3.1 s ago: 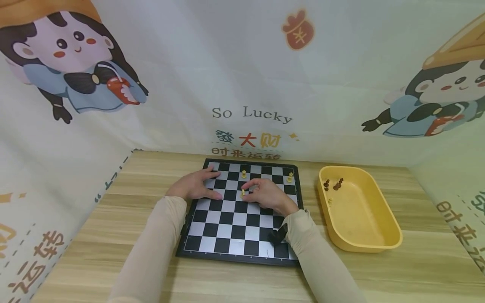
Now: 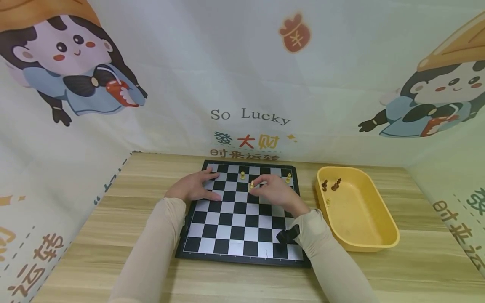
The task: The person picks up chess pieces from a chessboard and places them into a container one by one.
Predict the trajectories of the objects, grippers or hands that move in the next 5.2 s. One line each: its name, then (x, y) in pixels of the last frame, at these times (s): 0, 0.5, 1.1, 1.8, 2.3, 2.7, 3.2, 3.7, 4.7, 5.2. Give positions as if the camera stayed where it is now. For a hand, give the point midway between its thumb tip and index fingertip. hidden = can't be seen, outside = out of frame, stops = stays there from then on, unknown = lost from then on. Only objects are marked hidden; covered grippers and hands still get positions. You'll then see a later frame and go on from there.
small yellow chess piece: (252, 186) (261, 185) (280, 186) (303, 177) (324, 175) (336, 180) (339, 184) (338, 187) (337, 193) (336, 194)
right hand: (245, 186) (253, 187) (271, 188) (291, 181) (310, 178) (320, 182) (323, 185) (324, 188) (324, 192) (323, 193)

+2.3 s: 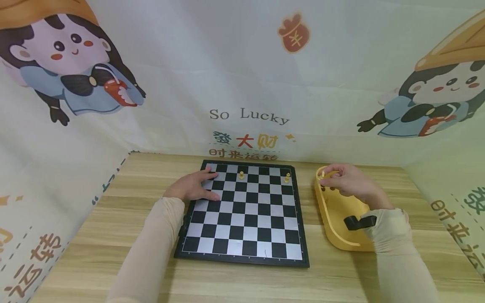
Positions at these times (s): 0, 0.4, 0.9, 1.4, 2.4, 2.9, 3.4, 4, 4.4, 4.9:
small yellow chess piece: (323, 174) (334, 179) (337, 184) (337, 186) (336, 193) (335, 193) (329, 200) stops
right hand: (308, 178) (319, 181) (322, 185) (322, 187) (323, 192) (322, 192) (321, 192) (321, 189) (319, 183) (309, 174)

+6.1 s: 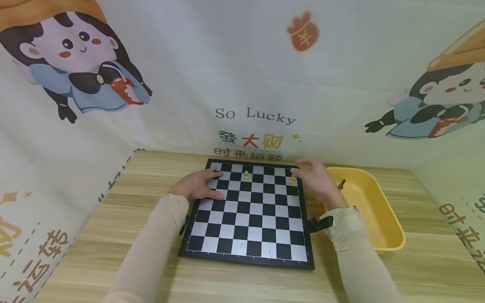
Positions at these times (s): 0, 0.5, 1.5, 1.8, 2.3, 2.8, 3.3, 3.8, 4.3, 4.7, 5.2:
right hand: (284, 165) (283, 165) (282, 174) (282, 175) (281, 178) (282, 178) (283, 179) (282, 178) (277, 179) (274, 178) (280, 176)

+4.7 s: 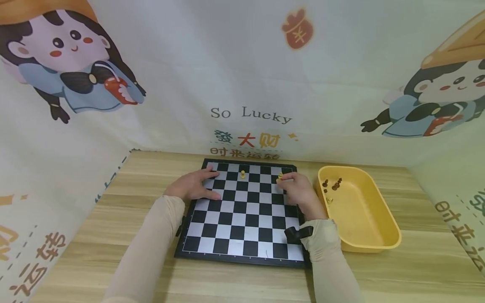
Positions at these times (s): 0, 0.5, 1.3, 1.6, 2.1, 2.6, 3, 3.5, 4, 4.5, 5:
tall yellow chess piece: (280, 178) (285, 174) (326, 169) (336, 169) (345, 171) (348, 178) (350, 180) (348, 190) (345, 193) (332, 207) hidden
right hand: (271, 178) (276, 175) (311, 170) (321, 169) (329, 172) (332, 178) (335, 181) (333, 190) (329, 193) stops

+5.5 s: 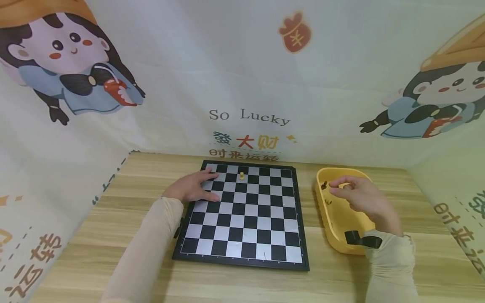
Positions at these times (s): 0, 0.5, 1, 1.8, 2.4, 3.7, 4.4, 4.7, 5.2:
right hand: (316, 186) (298, 184) (278, 179) (253, 172) (241, 171) (236, 175) stops

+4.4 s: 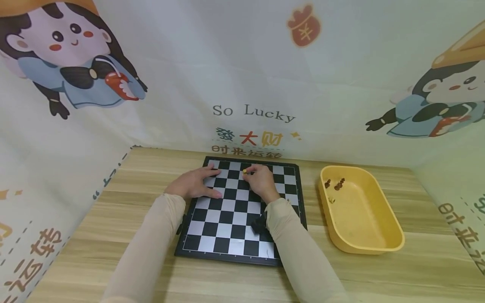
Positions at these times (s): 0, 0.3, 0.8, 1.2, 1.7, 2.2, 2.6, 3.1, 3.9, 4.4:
yellow chess pawn: (245, 173) (245, 172) (245, 173) (248, 173) (255, 173) (265, 171) (278, 173) (307, 172) (340, 175) (351, 178)
right hand: (238, 173) (238, 172) (238, 174) (241, 175) (247, 174) (258, 172) (269, 174) (295, 173) (326, 176) (335, 178)

